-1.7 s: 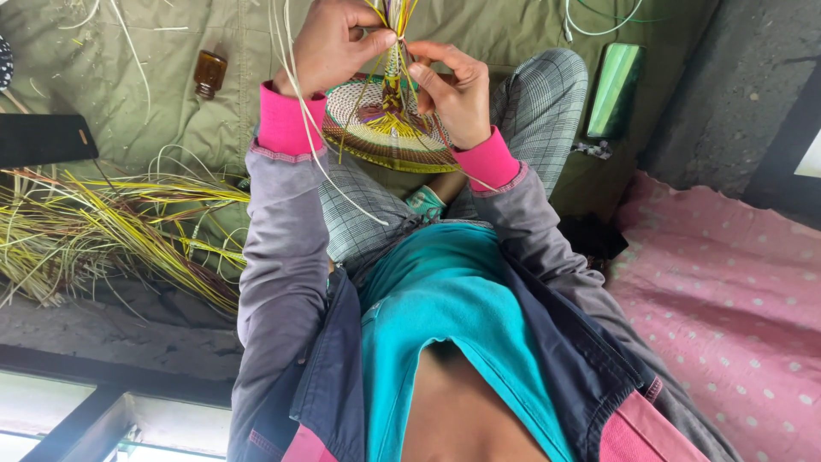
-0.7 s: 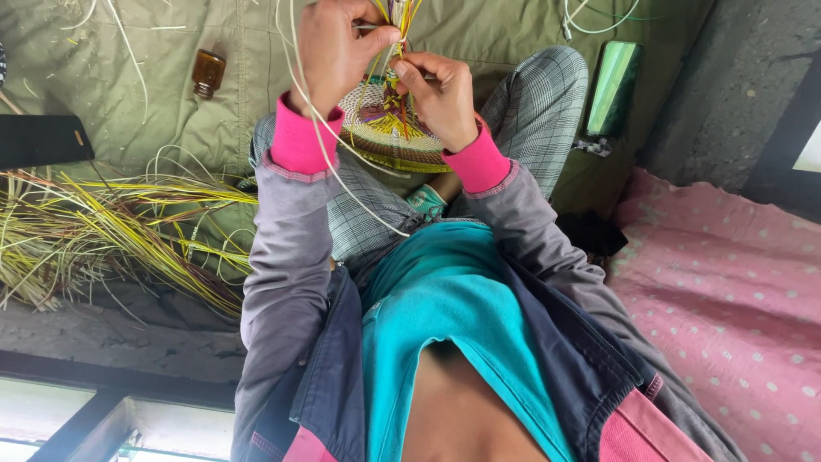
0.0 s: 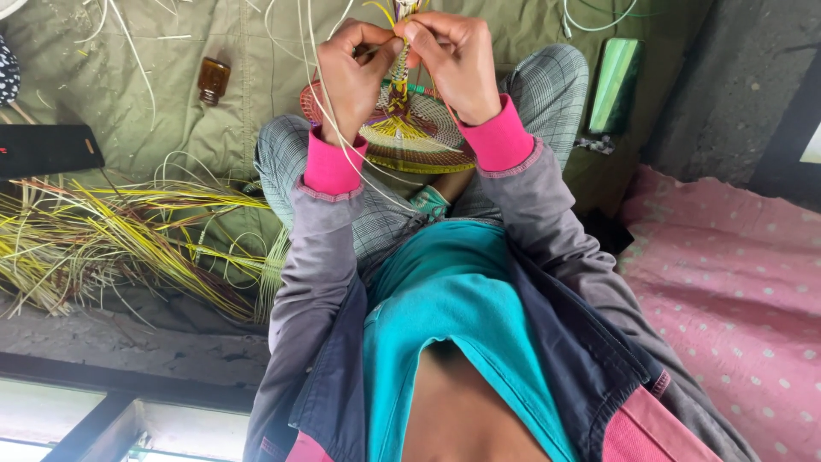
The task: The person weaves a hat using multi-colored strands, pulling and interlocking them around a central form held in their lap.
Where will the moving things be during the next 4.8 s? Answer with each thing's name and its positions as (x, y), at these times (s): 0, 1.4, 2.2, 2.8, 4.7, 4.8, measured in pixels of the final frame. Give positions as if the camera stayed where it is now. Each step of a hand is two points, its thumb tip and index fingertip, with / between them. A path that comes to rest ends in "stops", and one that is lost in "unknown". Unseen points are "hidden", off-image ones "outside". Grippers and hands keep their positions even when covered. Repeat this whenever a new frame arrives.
multicolored woven straw piece: (398, 118) (397, 125) (396, 139) (405, 144) (461, 96) (466, 94)
left hand: (399, 42)/(394, 41) (394, 65)/(380, 78) (358, 101)/(358, 113) (346, 103)/(346, 109) unknown
right hand: (404, 25)/(394, 34) (406, 103)/(411, 90) (367, 87)/(370, 81) (364, 128)/(374, 127) (480, 11)/outside (482, 15)/outside

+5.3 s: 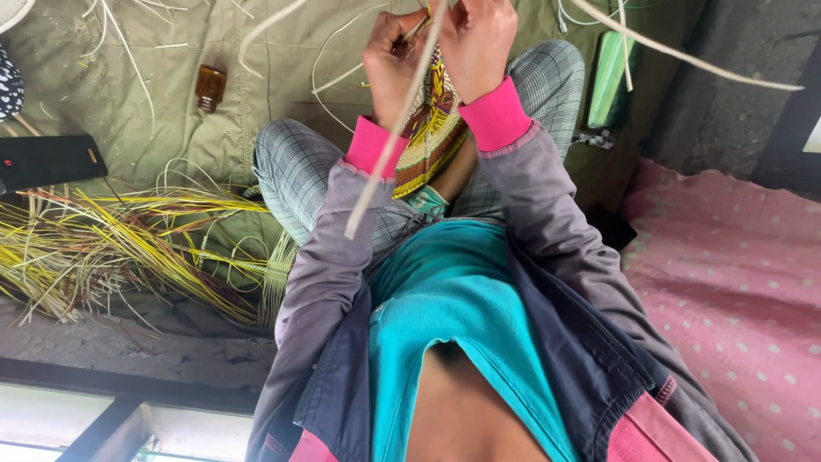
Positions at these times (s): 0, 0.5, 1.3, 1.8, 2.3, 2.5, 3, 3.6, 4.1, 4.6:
multicolored woven straw piece: (430, 122) (421, 122) (422, 111) (420, 114) (421, 114) (420, 113) (408, 102) (403, 148) (399, 152) (408, 157)
left hand: (431, 29)/(427, 17) (422, 22)/(418, 16) (416, 9)/(411, 25) (409, 19)/(399, 38) (397, 16)/(386, 47) (409, 15)/(392, 31) (355, 10)/(344, 49) (384, 54)/(385, 62) (365, 67)/(367, 81) (360, 72)/(360, 65)
right hand: outside/(457, 21) (437, 34)/(431, 41) (442, 45)/(428, 58) unknown

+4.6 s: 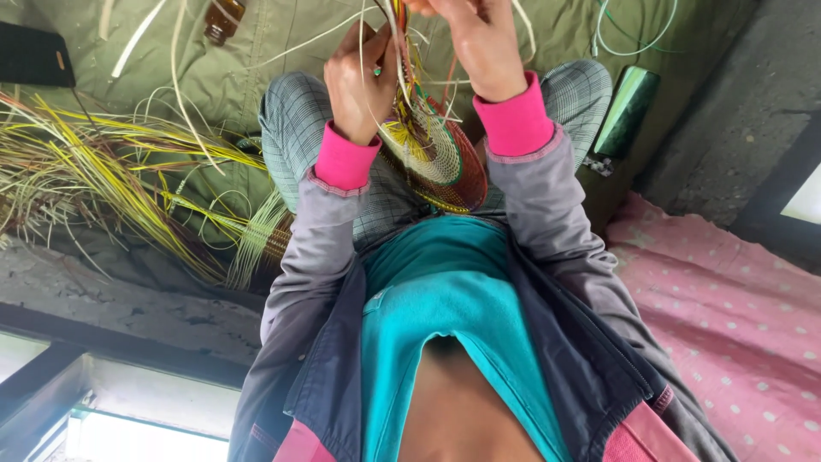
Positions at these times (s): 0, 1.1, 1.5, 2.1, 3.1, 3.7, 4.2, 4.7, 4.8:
multicolored woven straw piece: (423, 139) (411, 141) (405, 141) (405, 138) (420, 89) (425, 75) (419, 68) stops
left hand: (395, 36)/(395, 28) (386, 40)/(379, 54) (371, 50)/(369, 48) (365, 33)/(360, 36) outside outside outside outside outside

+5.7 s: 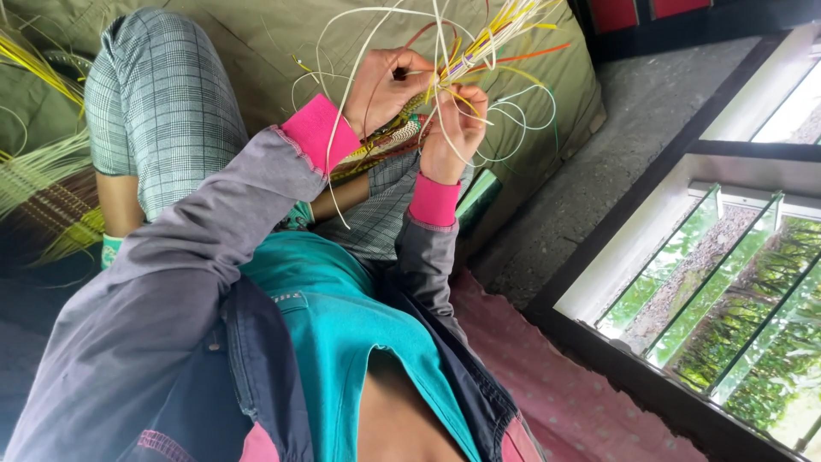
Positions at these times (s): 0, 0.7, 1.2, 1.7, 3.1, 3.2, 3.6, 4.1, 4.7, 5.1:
multicolored woven straw piece: (387, 137) (406, 140) (395, 147) (393, 149) (403, 143) (406, 144) (405, 146) (404, 145) (398, 138) (395, 136)
left hand: (436, 76)/(436, 77) (453, 82)/(441, 101) (446, 97)/(443, 91) (445, 90)/(441, 95) (444, 85)/(434, 90) (446, 87)/(432, 92) (432, 80)/(422, 87) (427, 79)/(417, 86) (428, 79)/(418, 82) (434, 74)/(418, 63)
right hand: (446, 94)/(459, 94) (451, 96)/(455, 88) (424, 112)/(460, 114) (415, 115)/(429, 126) (442, 104)/(441, 93) (457, 89)/(454, 78) (489, 74)/(480, 60) (461, 89)/(460, 86) (442, 104)/(431, 106) (495, 112)/(465, 96)

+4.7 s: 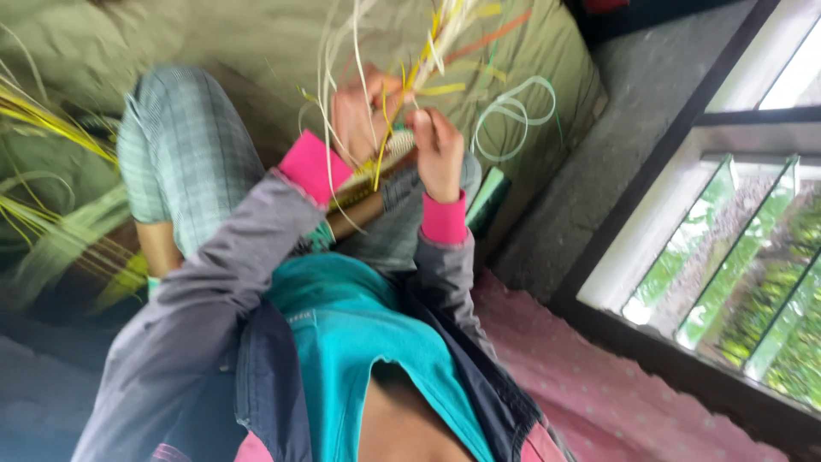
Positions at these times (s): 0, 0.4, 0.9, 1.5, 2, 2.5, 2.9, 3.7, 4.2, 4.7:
multicolored woven straw piece: (385, 151) (381, 150) (340, 162) (337, 171) (333, 173) (325, 182) (320, 183) (332, 201) (342, 201) (356, 208)
left hand: (406, 92)/(397, 96) (410, 87)/(393, 79) (372, 51)/(345, 68) (378, 90)/(373, 95) (372, 86)/(381, 85) (371, 92)/(365, 94) (359, 103)/(359, 98) (334, 108)/(325, 117) (329, 118)/(331, 120) (331, 124)/(331, 125)
right hand: (422, 114)/(412, 117) (470, 116)/(441, 104) (364, 174)/(367, 141) (418, 100)/(429, 77) (380, 100)/(385, 94) (348, 139)/(352, 121) (359, 115)/(353, 110) (378, 128)/(402, 126) (344, 121)/(338, 120) (342, 148)/(335, 149)

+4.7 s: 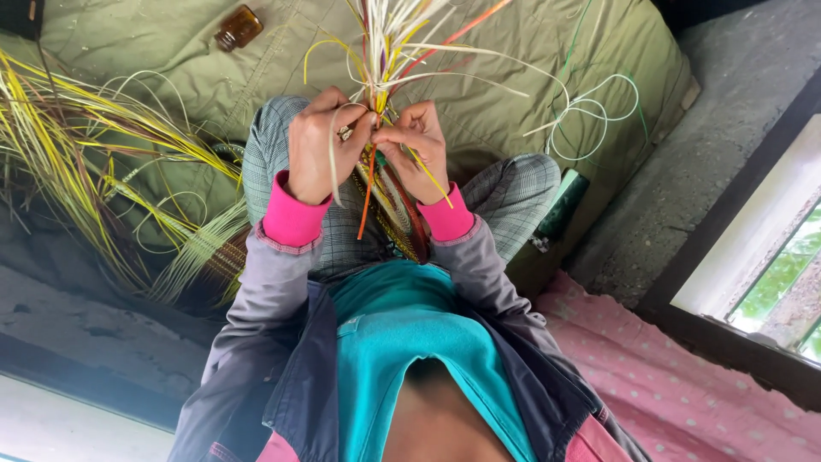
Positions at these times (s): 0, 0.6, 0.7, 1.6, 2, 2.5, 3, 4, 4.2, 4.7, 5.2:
multicolored woven straw piece: (393, 193) (386, 194) (383, 195) (401, 172) (417, 157) (430, 160) (448, 156) (438, 176) (437, 175) (445, 166) (454, 171)
left hand: (368, 115)/(368, 115) (372, 115)/(363, 123) (374, 116)/(360, 122) (447, 75)/(440, 92) (472, 55)/(452, 65) (476, 72)/(481, 62) (480, 84)/(485, 75) (477, 99)/(479, 98) (473, 102)/(474, 100) stops
right hand: (378, 135)/(371, 136) (371, 133)/(367, 137) (370, 136)/(367, 137) (446, 107)/(450, 87) (461, 89)/(459, 81) (468, 99)/(468, 92) (505, 78)/(513, 65) (474, 125)/(477, 127) (484, 116)/(473, 120) (532, 114)/(519, 94) (502, 93)/(494, 94)

